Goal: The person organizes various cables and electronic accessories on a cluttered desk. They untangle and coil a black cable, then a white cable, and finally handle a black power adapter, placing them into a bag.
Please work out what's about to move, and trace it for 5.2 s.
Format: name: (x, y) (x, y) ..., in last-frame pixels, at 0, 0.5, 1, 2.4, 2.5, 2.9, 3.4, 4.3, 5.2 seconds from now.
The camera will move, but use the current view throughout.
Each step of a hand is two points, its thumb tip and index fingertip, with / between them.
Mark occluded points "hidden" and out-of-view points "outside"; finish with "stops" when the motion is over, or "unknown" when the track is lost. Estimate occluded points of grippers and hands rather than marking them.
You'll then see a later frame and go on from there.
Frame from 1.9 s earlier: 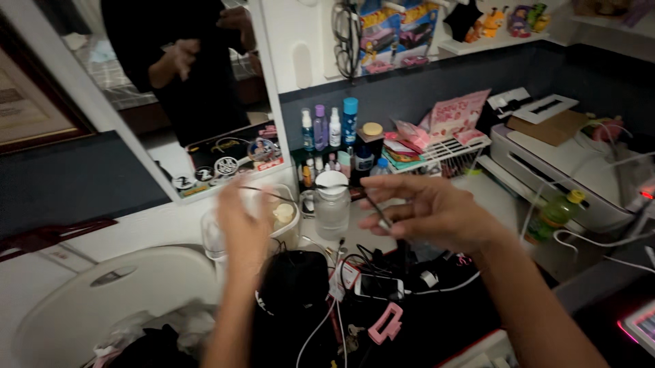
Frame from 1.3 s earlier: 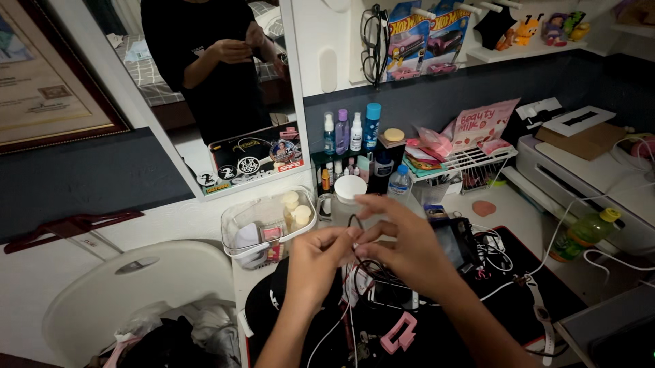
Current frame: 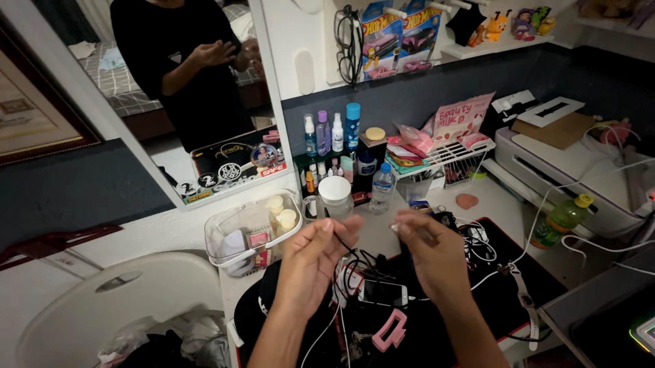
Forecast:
black USB cable: (353, 256) (348, 241) (351, 247) (380, 228) (387, 221) (392, 218) (347, 249) (350, 259) (345, 241)
small white cable tie: (395, 228) hidden hidden (429, 323) stops
left hand: (325, 223)/(341, 230) (337, 226)/(355, 229) (333, 224)/(349, 227) (390, 227)/(380, 242) (371, 239)/(355, 256) (319, 250)/(305, 267) (306, 234)/(314, 241) (327, 268)/(332, 309) (354, 229)/(355, 242)
right hand: (401, 228)/(397, 219) (360, 249)/(358, 237) (362, 240)/(361, 238) (389, 236)/(388, 212) (418, 212)/(415, 204) (580, 131)/(574, 134) (412, 218)/(413, 189) (374, 240)/(372, 239) (360, 256)/(359, 243)

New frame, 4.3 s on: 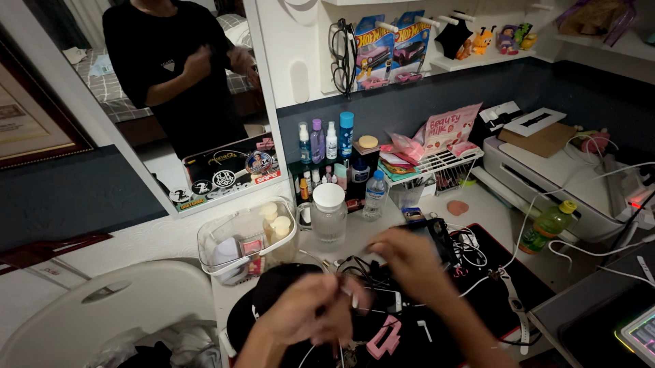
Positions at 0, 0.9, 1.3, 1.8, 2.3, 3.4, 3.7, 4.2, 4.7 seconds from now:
black USB cable: (350, 266) (344, 247) (347, 245) (336, 235) (334, 235) (348, 257) (343, 253) (320, 250) (301, 248)
left hand: (328, 275)/(334, 317) (353, 236)/(353, 249) (341, 249)/(339, 270) (348, 244)/(346, 239) (347, 235)/(350, 240) (358, 259)/(353, 265) (344, 257)/(337, 264) (326, 248)/(326, 249) (304, 246)/(298, 250)
right hand: (373, 246)/(371, 246) (359, 262)/(358, 250) (374, 244)/(371, 230) (373, 230)/(360, 228) (365, 244)/(361, 237) (370, 273)/(376, 229) (404, 243)/(401, 241) (434, 249)/(465, 227) (506, 232)/(498, 240)

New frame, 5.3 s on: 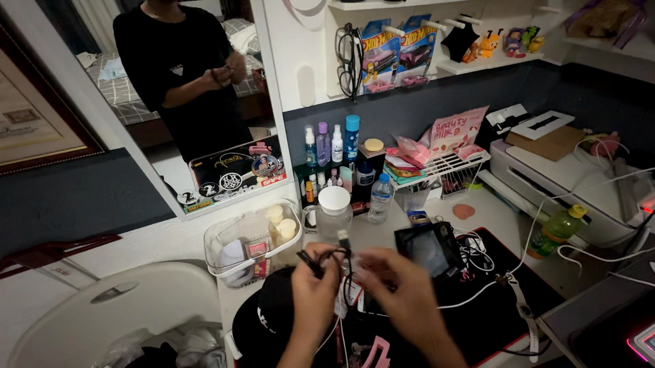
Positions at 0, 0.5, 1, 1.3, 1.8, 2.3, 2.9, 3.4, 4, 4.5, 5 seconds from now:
black USB cable: (330, 258) (330, 261) (335, 262) (327, 268) (331, 266) (327, 285) (328, 272) (321, 261) (330, 261) (305, 258) (326, 259)
left hand: (336, 257)/(338, 254) (339, 260)/(343, 260) (348, 267)/(349, 261) (329, 254)/(336, 257) (339, 267)/(328, 265) (331, 257)/(337, 255) (342, 265)/(340, 262) (331, 259)/(330, 251) (342, 274)/(340, 265) (321, 254)/(325, 261) (346, 260)/(338, 261)
right hand: (363, 273)/(363, 257) (359, 263)/(354, 254) (368, 252)/(362, 264) (354, 272)/(349, 275) (365, 270)/(360, 268) (356, 287)/(340, 287) (359, 280)/(364, 269) (369, 278)/(378, 254) (406, 250)/(399, 255) (399, 267)/(392, 255) (362, 273)/(360, 261)

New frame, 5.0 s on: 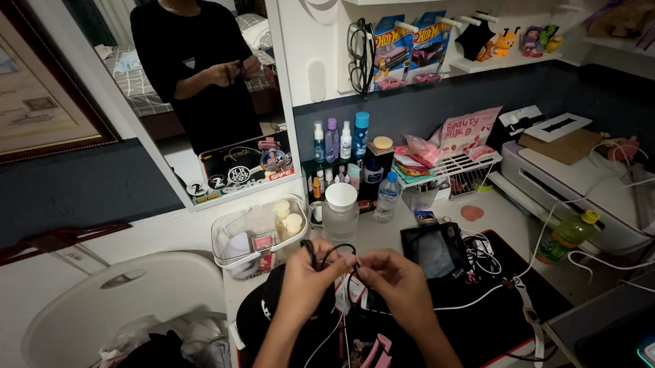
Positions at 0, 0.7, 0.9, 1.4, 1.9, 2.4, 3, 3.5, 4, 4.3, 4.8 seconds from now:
black USB cable: (330, 256) (351, 258) (360, 262) (475, 302) outside (474, 307) (355, 279) (336, 269) (297, 259) (322, 253) (288, 250)
left hand: (349, 258)/(341, 258) (365, 259)/(365, 266) (373, 261)/(369, 262) (481, 304)/(470, 316) outside (482, 307)/(467, 306) (369, 286)/(356, 292) (332, 263)/(337, 257) (314, 248)/(323, 258) (327, 253)/(337, 267) (292, 247)/(299, 252)
right hand: (365, 271)/(363, 260) (381, 266)/(378, 265) (394, 272)/(390, 271) (507, 323)/(506, 319) outside (525, 334)/(527, 339) (395, 268)/(395, 257) (370, 281)/(394, 224) (408, 262)/(410, 246) (377, 272)/(377, 269) (518, 249)/(508, 250)

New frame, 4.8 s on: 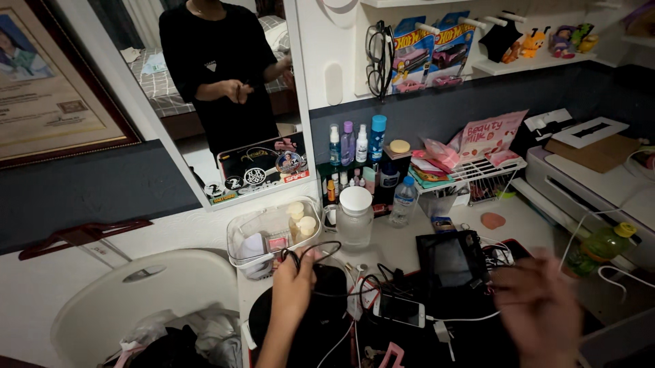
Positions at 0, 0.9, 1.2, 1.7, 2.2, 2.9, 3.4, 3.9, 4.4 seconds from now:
black USB cable: (307, 256) (258, 247) (301, 243) (342, 277) (339, 275) (364, 293) (362, 296) (358, 287) (373, 292)
left hand: (310, 252)/(317, 258) (258, 250)/(269, 259) (299, 241)/(312, 246) (327, 253)/(346, 269) (341, 273)/(354, 287) (353, 301)/(357, 322) (341, 274)/(365, 290) (348, 260)/(347, 245) (364, 307)/(363, 343)

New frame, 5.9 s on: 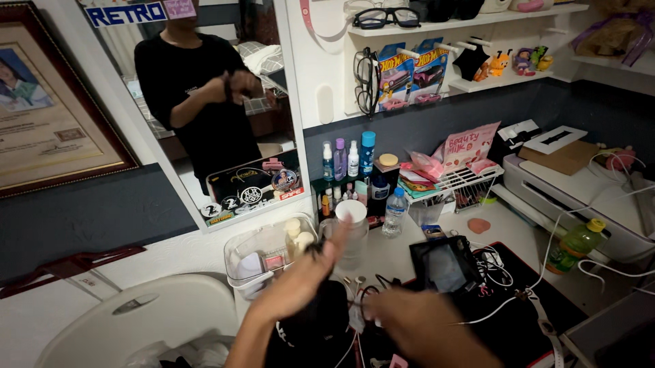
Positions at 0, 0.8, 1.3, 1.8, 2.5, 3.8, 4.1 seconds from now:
black USB cable: (322, 261) (366, 309) (382, 272) (410, 238) (389, 261) (305, 265) (320, 265)
small clear packet with pink contents: (428, 165) (428, 165) (428, 165) (428, 165) (416, 158) (347, 269) (339, 274)
left hand: (330, 246)/(342, 231) (372, 290)/(382, 330) (372, 242)/(385, 274) (392, 223)/(400, 236) (377, 250)/(385, 247) (337, 271)/(332, 268) (352, 279)/(346, 273)
right hand: (371, 314)/(369, 302) (375, 308)/(389, 287) (389, 245)/(390, 252) (418, 188)/(412, 185) (420, 159)/(421, 154) (360, 265)/(354, 259) (357, 279)/(352, 272)

